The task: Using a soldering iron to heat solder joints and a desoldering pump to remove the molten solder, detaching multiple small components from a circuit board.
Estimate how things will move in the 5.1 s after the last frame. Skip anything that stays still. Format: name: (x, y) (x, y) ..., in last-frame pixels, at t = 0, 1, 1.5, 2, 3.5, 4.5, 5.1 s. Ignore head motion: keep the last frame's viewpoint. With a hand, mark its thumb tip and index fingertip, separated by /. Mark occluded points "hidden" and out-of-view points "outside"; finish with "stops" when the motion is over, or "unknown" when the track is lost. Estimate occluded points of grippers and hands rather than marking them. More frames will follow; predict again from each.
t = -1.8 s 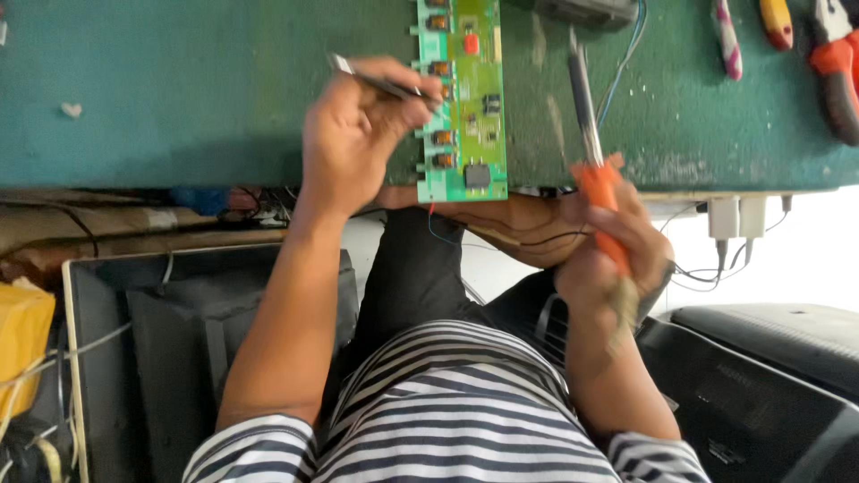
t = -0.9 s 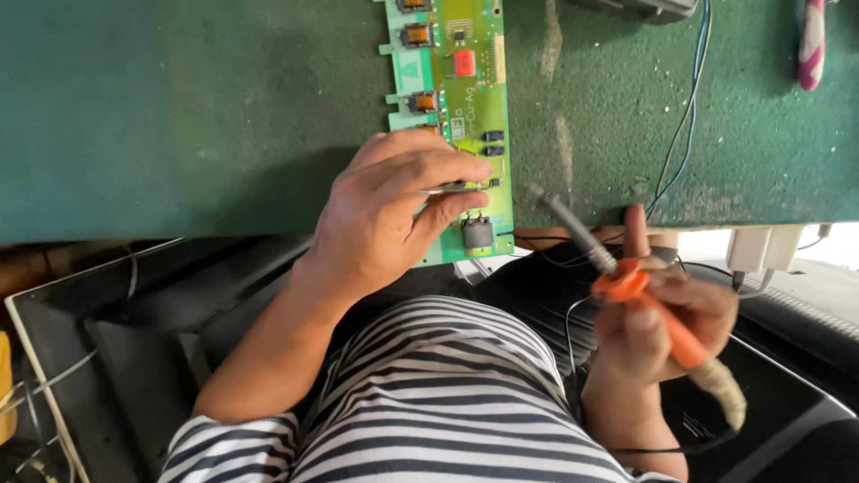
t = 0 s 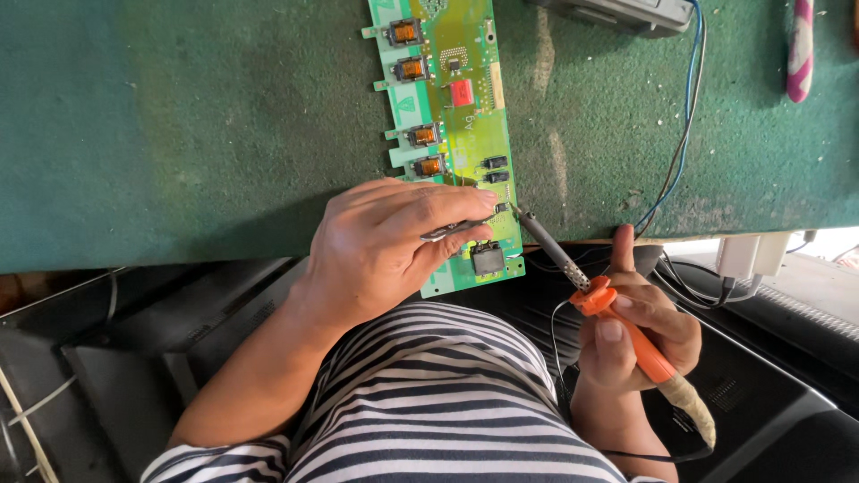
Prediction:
metal tweezers: (456, 227) (463, 236) (464, 239) (464, 241) (467, 238) (507, 103) (494, 108)
long green circuit board: (450, 95) (457, 97) (456, 96) (456, 96) (456, 96) (452, 97) (440, 118)
left hand: (486, 231)/(486, 202) (488, 231)/(497, 215) (459, 213)/(499, 216) (466, 219)/(497, 218) (489, 233)/(501, 218) (489, 164)/(510, 108) (484, 167)/(496, 107)

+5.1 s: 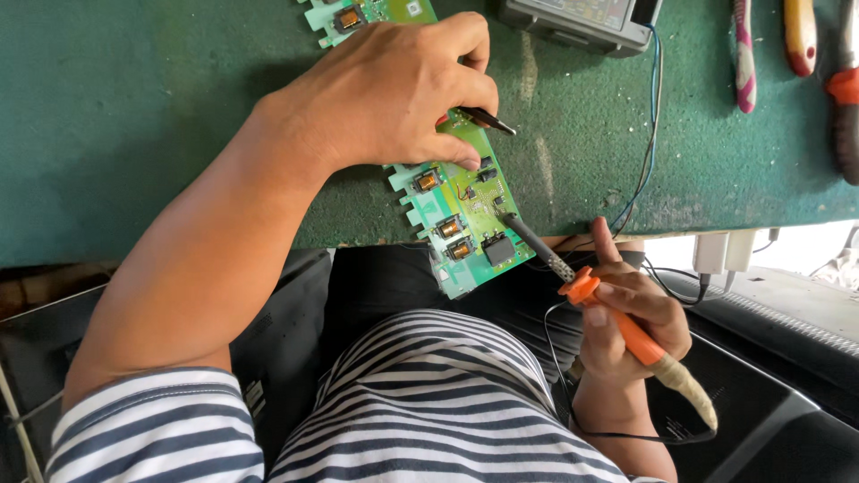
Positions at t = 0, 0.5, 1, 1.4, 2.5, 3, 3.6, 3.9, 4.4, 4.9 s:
orange-handled soldering iron: (581, 288) (559, 298) (557, 300) (556, 300) (563, 301) stops
metal tweezers: (481, 117) (480, 119) (480, 119) (480, 119) (523, 170) (489, 199) (502, 208) (497, 207) (499, 214) (503, 216)
left hand: (473, 170)/(483, 116) (468, 171)/(477, 121) (468, 174)/(472, 122) (467, 174)/(473, 122) (529, 189)/(547, 162) (502, 206)/(508, 190) (510, 215)/(519, 197) (507, 216)/(515, 196) (509, 220)/(524, 203) (519, 220)/(531, 204)
right hand: (602, 308)/(605, 298) (566, 317)/(580, 310) (551, 324)/(560, 322) (551, 323)/(559, 321) (561, 323)/(564, 319) (562, 326)/(560, 322) (564, 326)/(561, 321) (563, 324)/(561, 320) (559, 322)/(558, 320) (560, 332)/(562, 326)

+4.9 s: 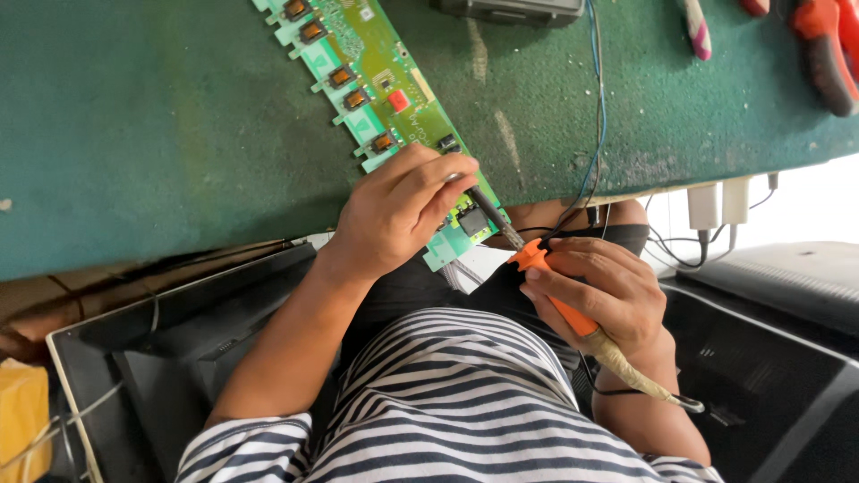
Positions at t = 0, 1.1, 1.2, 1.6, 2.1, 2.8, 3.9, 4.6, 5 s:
right hand: (531, 287)/(532, 281) (523, 286)/(523, 275) (524, 286)/(524, 275) (523, 285)/(523, 274) (529, 286)/(530, 273) (525, 286)/(526, 276) (524, 285)/(526, 272) (535, 280)/(545, 268) (537, 273)/(550, 261)

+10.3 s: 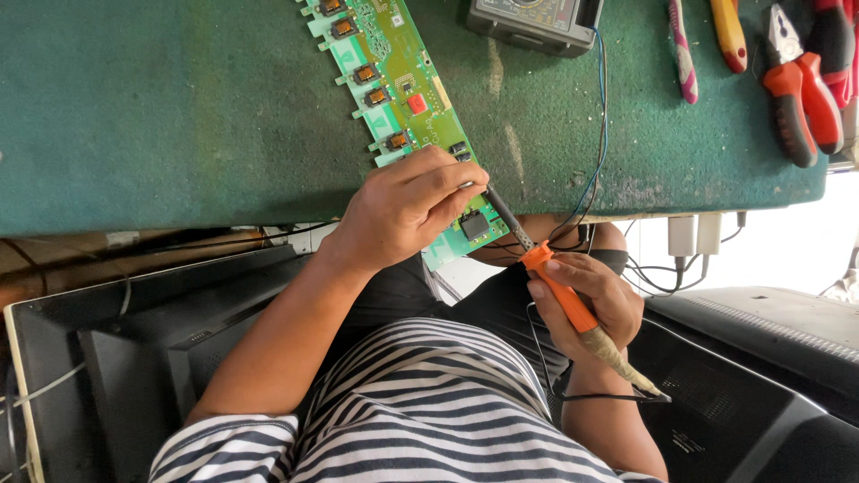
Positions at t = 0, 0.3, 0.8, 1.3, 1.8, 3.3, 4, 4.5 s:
right hand: (533, 283)/(548, 268) (533, 281)/(549, 266) (537, 286)/(554, 271) (520, 287)/(533, 273) (519, 287)/(530, 275) (524, 287)/(534, 274) (523, 287)/(533, 274) (532, 285)/(545, 272)

